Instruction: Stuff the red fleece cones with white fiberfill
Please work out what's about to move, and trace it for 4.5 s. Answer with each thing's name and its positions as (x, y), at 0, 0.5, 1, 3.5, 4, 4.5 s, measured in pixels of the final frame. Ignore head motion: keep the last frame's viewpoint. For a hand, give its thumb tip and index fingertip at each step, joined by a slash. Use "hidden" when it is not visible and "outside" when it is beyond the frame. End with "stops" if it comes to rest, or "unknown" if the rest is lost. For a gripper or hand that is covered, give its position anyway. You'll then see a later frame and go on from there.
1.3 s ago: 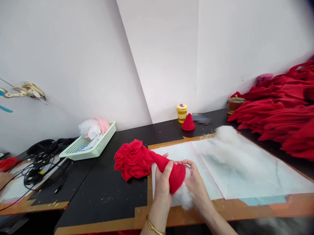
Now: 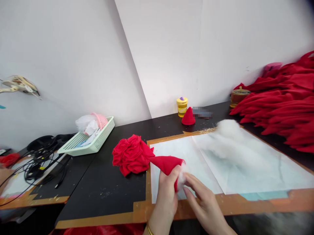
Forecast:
red fleece cone: (168, 166) (178, 170) (178, 166) (180, 184) (182, 176) (179, 171)
left hand: (179, 165)/(176, 159) (181, 174)/(167, 153) (179, 168)/(172, 159) (185, 177)/(175, 166) (186, 178)/(181, 165) unknown
right hand: (184, 195)/(181, 179) (185, 169)/(182, 178) (184, 178)/(182, 179) unknown

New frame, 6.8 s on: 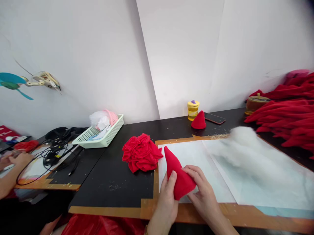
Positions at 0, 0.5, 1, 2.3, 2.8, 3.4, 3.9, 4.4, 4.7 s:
red fleece cone: (178, 174) (185, 180) (187, 184) (189, 178) (196, 181) (184, 172) (183, 170) (177, 168) (179, 168)
left hand: (175, 170)/(177, 165) (180, 171)/(181, 165) (185, 175)/(180, 161) (192, 183)/(185, 170) (199, 190)/(195, 179) (189, 174)/(180, 161) (173, 158)/(180, 156) (174, 160)/(178, 158) (174, 161)/(181, 158)
right hand: (186, 180)/(182, 170) (193, 181)/(188, 179) (193, 186)/(184, 171) (200, 182)/(197, 176) (204, 179)/(201, 173) (195, 181)/(192, 169) (194, 177)/(195, 177) (192, 178)/(194, 163) (197, 174)/(199, 171)

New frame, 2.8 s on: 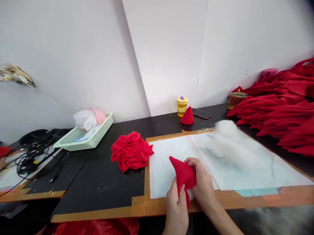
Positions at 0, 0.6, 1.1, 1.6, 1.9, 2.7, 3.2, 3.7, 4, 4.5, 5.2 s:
red fleece cone: (184, 174) (173, 167) (171, 165) (166, 163) (168, 163) (168, 169) (169, 172) (174, 176) (176, 171) (169, 173) (168, 177)
small tuft of white fiberfill: hidden hidden hidden (176, 173) (179, 171) (177, 182) (176, 188) (177, 198) (182, 186) hidden hidden
left hand: (186, 183)/(183, 172) (177, 168)/(169, 157) (161, 154)/(169, 152) (162, 156)/(167, 153) (162, 157)/(170, 153) (166, 165)/(170, 161) (164, 165)/(171, 163) (164, 170)/(171, 165) (182, 187)/(159, 165) (166, 184)/(160, 187) (163, 179)/(161, 176)
right hand: (191, 172)/(189, 166) (183, 175)/(180, 164) (182, 170)/(183, 170) (180, 172)/(182, 157) (184, 168)/(186, 164) (173, 184)/(163, 177) (184, 172)/(180, 165) (185, 184)/(176, 168) (191, 175)/(186, 172) (184, 182)/(182, 183) (183, 188)/(172, 187)

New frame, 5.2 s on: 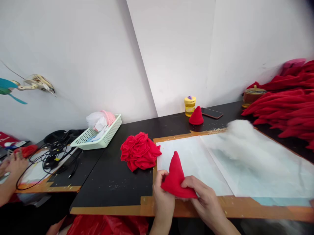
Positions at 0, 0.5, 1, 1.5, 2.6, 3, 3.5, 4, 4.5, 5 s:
red fleece cone: (176, 179) (176, 174) (177, 168) (184, 176) (189, 174) (183, 170) (190, 169) (180, 174) (173, 161) (182, 160)
small tuft of white fiberfill: hidden (183, 191) (182, 175) hidden hidden hidden (196, 195) (184, 189) (185, 167) hidden
left hand: (171, 180)/(169, 177) (169, 186)/(172, 176) (172, 177)/(171, 174) (161, 169)/(164, 164) (196, 175)/(184, 165) (193, 175)/(176, 160) (195, 177)/(192, 170) (174, 160)/(177, 155) (167, 157)/(163, 149) (158, 152)/(168, 148)
right hand: (193, 191)/(181, 189) (192, 187)/(189, 183) (188, 182)/(187, 173) (197, 174)/(195, 175) (197, 179)/(195, 175) (193, 173)/(187, 163) (187, 165)/(191, 171) (180, 162)/(178, 170) (188, 185)/(184, 174) (192, 166)/(187, 164)

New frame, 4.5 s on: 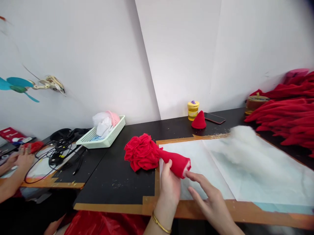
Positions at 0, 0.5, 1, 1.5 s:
red fleece cone: (176, 163) (185, 162) (166, 160) (168, 165)
left hand: (170, 158)/(166, 150) (162, 153)/(171, 149) (172, 160)/(161, 150) (153, 167)/(149, 158)
right hand: (190, 185)/(186, 175) (195, 167)/(189, 166) (193, 173)/(189, 176) (197, 180)/(194, 183)

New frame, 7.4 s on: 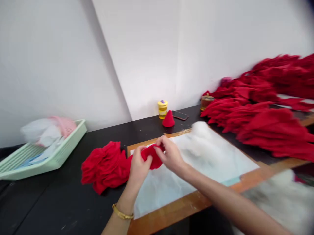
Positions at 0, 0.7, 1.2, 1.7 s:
red fleece cone: (153, 155) (161, 166) (162, 163) (162, 163)
left hand: (150, 154)/(147, 149) (157, 162)/(159, 163) (198, 158)/(186, 139) (193, 175)/(188, 153)
right hand: (160, 147)/(159, 148) (204, 140)/(205, 141) (194, 135)/(194, 147) (211, 155)/(203, 158)

